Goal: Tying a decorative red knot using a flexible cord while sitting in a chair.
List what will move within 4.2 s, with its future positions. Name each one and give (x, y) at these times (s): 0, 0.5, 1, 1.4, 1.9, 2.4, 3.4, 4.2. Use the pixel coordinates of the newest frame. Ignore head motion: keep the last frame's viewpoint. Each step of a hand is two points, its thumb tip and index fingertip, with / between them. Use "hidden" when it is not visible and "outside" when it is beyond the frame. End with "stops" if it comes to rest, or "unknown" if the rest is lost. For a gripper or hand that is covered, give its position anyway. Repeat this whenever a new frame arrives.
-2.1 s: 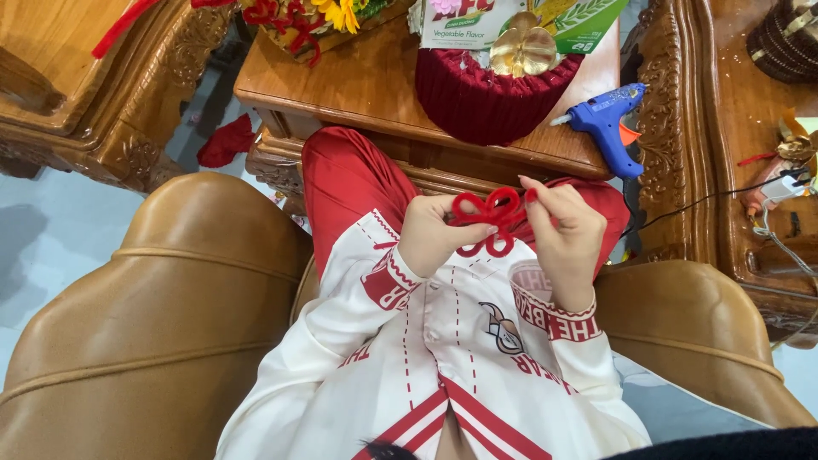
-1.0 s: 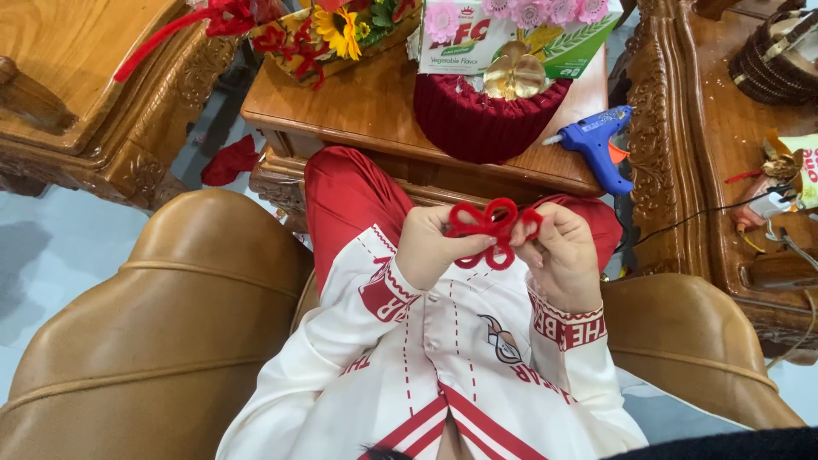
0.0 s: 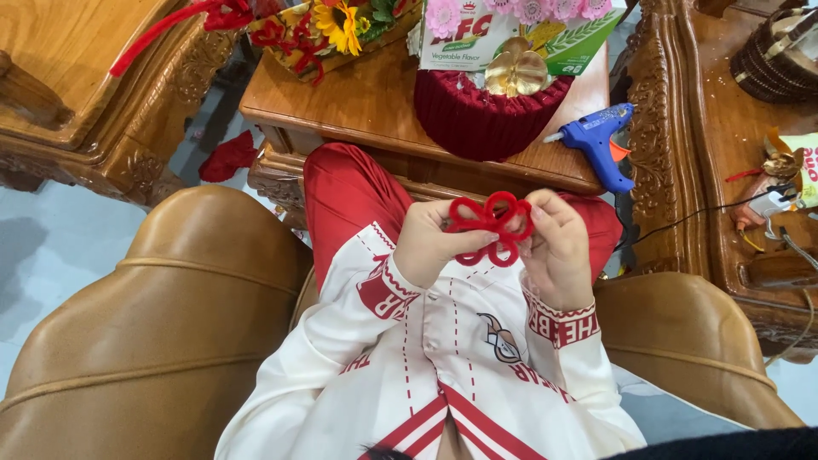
red looped pipe-cleaner knot: (491, 226) (487, 218) (492, 223) (486, 209) (505, 223) (489, 213) (494, 211) (502, 221)
left hand: (501, 237)/(491, 220) (494, 228)/(481, 197) (498, 232)/(485, 200) (491, 219)/(468, 175) (492, 216)/(493, 211) (488, 214)/(477, 202) (492, 219)/(490, 201) (503, 227)/(499, 215)
right hand: (534, 207)/(525, 206) (507, 214)/(508, 205) (486, 218)/(482, 221) (491, 222)/(485, 226) (496, 223)/(497, 208) (490, 219)/(494, 203) (527, 226)/(508, 218) (530, 231)/(516, 224)

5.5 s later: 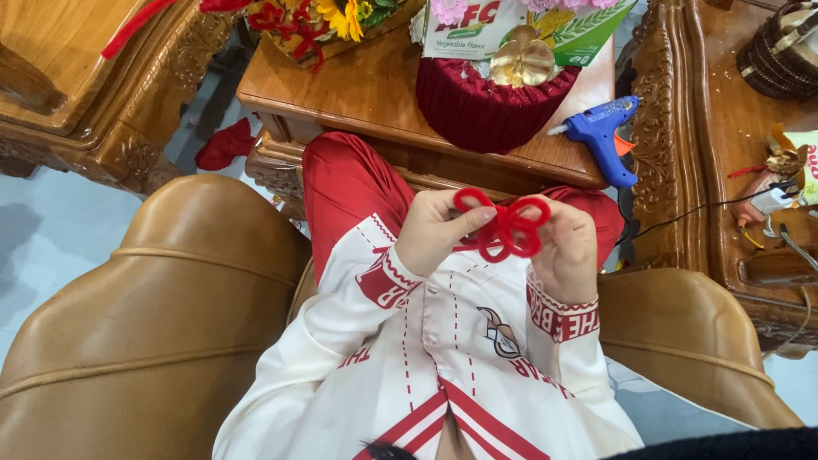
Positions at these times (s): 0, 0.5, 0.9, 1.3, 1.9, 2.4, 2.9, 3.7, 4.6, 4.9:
red looped pipe-cleaner knot: (504, 222) (496, 210) (489, 213) (496, 214) (493, 212) (490, 207) (505, 233) (495, 239) (508, 221) (509, 227)
left hand: (494, 210)/(493, 215) (505, 223)/(491, 190) (495, 226)/(487, 192) (501, 220)/(494, 198) (501, 212)/(490, 187) (486, 199)/(472, 190) (499, 233)/(497, 231) (486, 245)/(477, 226) (497, 234)/(491, 231) (489, 237)/(480, 249)
right hand: (560, 217)/(526, 212) (503, 225)/(511, 209) (509, 234)/(511, 216) (524, 214)/(515, 210) (500, 230)/(501, 218) (505, 238)/(498, 210) (505, 229)/(516, 185) (525, 205)/(504, 201) (492, 244)/(495, 230) (496, 244)/(503, 228)

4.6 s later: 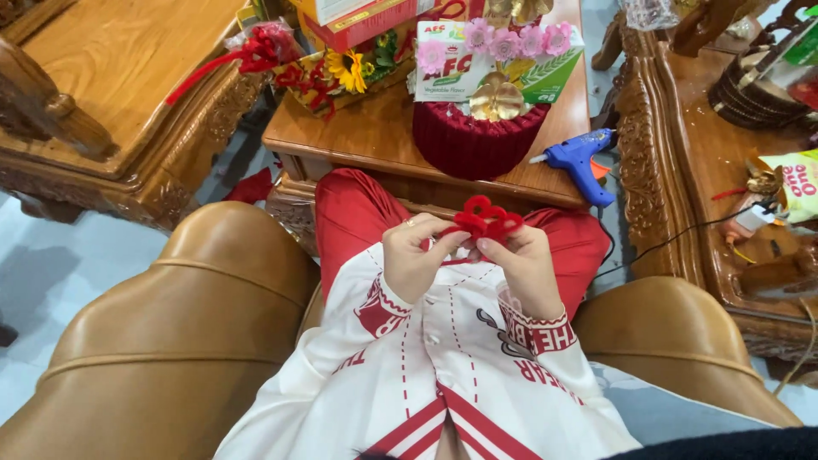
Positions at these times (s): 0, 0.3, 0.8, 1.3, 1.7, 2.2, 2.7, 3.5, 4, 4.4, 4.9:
red looped pipe-cleaner knot: (483, 221) (484, 227) (494, 238) (485, 241) (508, 224) (508, 230) (509, 223) (477, 251) (483, 250) (480, 258) (484, 252)
left hand: (471, 233)/(465, 231) (464, 237)/(456, 249) (481, 229)/(480, 227) (468, 217)/(474, 211) (482, 226)/(474, 200) (480, 234)/(483, 239) (480, 235)/(483, 252) (473, 229)/(478, 212) (475, 224)/(476, 197) (478, 235)/(488, 223) (472, 213)/(487, 207)
right hand: (470, 244)/(473, 231) (473, 244)/(480, 229) (469, 256)/(477, 242) (470, 248)/(479, 235) (497, 230)/(504, 221) (495, 240)/(505, 227) (498, 230)/(503, 215) (464, 264)/(470, 255) (476, 260)/(476, 249) (475, 269)/(475, 253) (478, 261)/(476, 251)

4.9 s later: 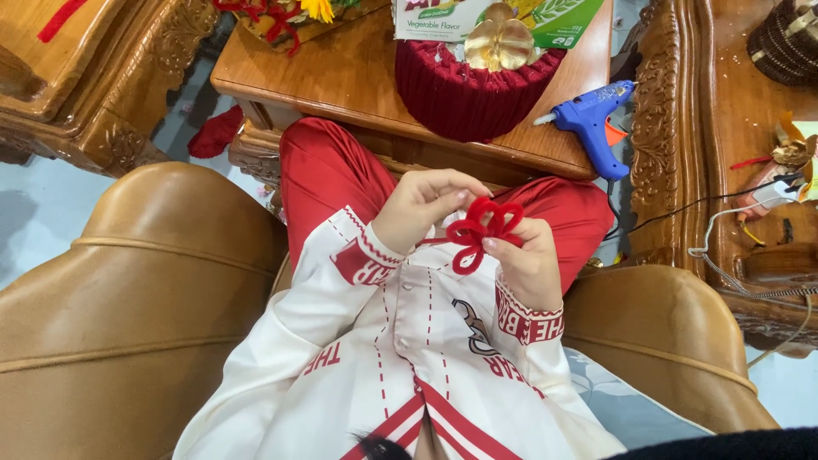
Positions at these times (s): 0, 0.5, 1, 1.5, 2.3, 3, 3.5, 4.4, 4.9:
red looped pipe-cleaner knot: (483, 231) (474, 235) (473, 222) (483, 205) (474, 199) (485, 222) (492, 235) (495, 221) (483, 199)
left hand: (472, 190)/(488, 184) (478, 232)/(492, 205) (488, 236)/(486, 219) (472, 211)/(477, 205) (465, 206)/(465, 207) (495, 234)/(484, 188) (495, 234)/(490, 224) (494, 216)/(495, 184) (445, 201)/(451, 182)
right hand: (476, 241)/(474, 230) (470, 247)/(467, 235) (469, 229)/(482, 219) (494, 207)/(487, 206) (475, 209)/(477, 203) (516, 222)/(507, 222) (511, 218)/(499, 228) (516, 213)/(510, 220) (489, 219)/(493, 218)

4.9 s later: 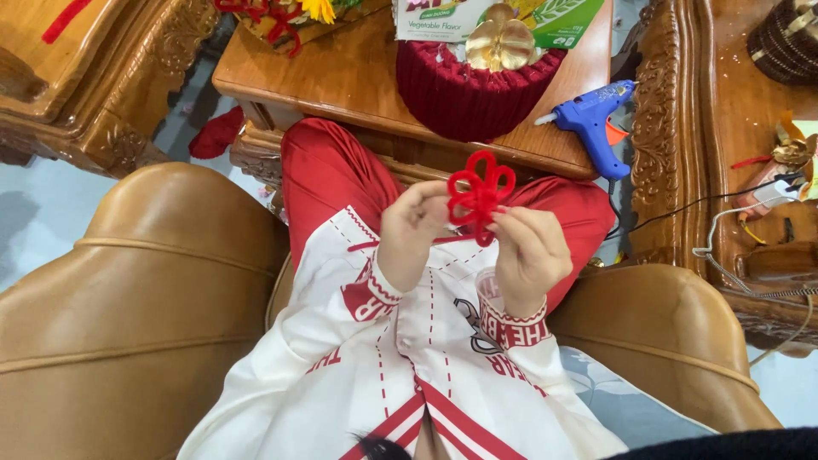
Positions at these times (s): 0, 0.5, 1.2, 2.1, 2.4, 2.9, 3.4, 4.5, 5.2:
red looped pipe-cleaner knot: (482, 197) (476, 200) (482, 201) (481, 198) (475, 196) (459, 192) (463, 194) (459, 168) (463, 183)
left hand: (445, 199)/(450, 181) (481, 214)/(473, 185) (484, 215)/(476, 192) (479, 211)/(476, 193) (473, 209)/(474, 190) (466, 205)/(462, 192) (479, 210)/(469, 195) (454, 164)/(458, 156) (463, 172)/(468, 179)
right hand: (488, 217)/(492, 216) (488, 220)/(480, 227) (504, 215)/(505, 210) (494, 213)/(505, 214) (487, 206)/(487, 212) (479, 203)/(471, 206) (478, 198)/(480, 212) (479, 184)/(480, 164) (471, 195)/(478, 183)

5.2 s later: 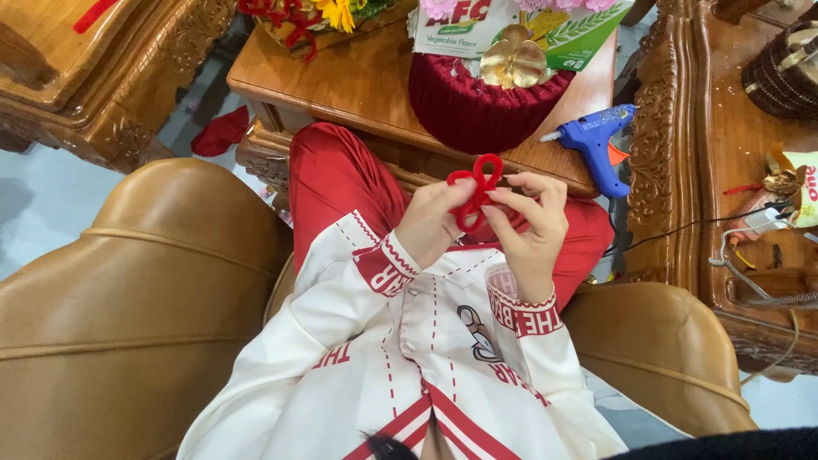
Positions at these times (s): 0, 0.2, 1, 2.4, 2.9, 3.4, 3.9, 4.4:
red looped pipe-cleaner knot: (477, 190) (472, 188) (474, 195) (435, 242) (414, 255) (451, 220) (454, 185) (489, 200)
straight red pipe cleaner: (455, 248) (455, 248) (455, 248) (455, 248) (455, 248) (455, 248) (430, 226) (572, 175)
left hand: (477, 180)/(481, 187) (491, 213)/(485, 190) (485, 208)/(486, 197) (439, 154)/(470, 210) (402, 208)/(408, 212) (449, 226)/(449, 194) (448, 185)/(441, 174) (476, 207)/(470, 192)
right hand: (484, 203)/(492, 191) (481, 207)/(487, 196) (485, 212)/(488, 202) (455, 219)/(457, 204) (420, 265)/(407, 224) (453, 216)/(462, 193) (418, 256)/(411, 246) (489, 210)/(497, 192)

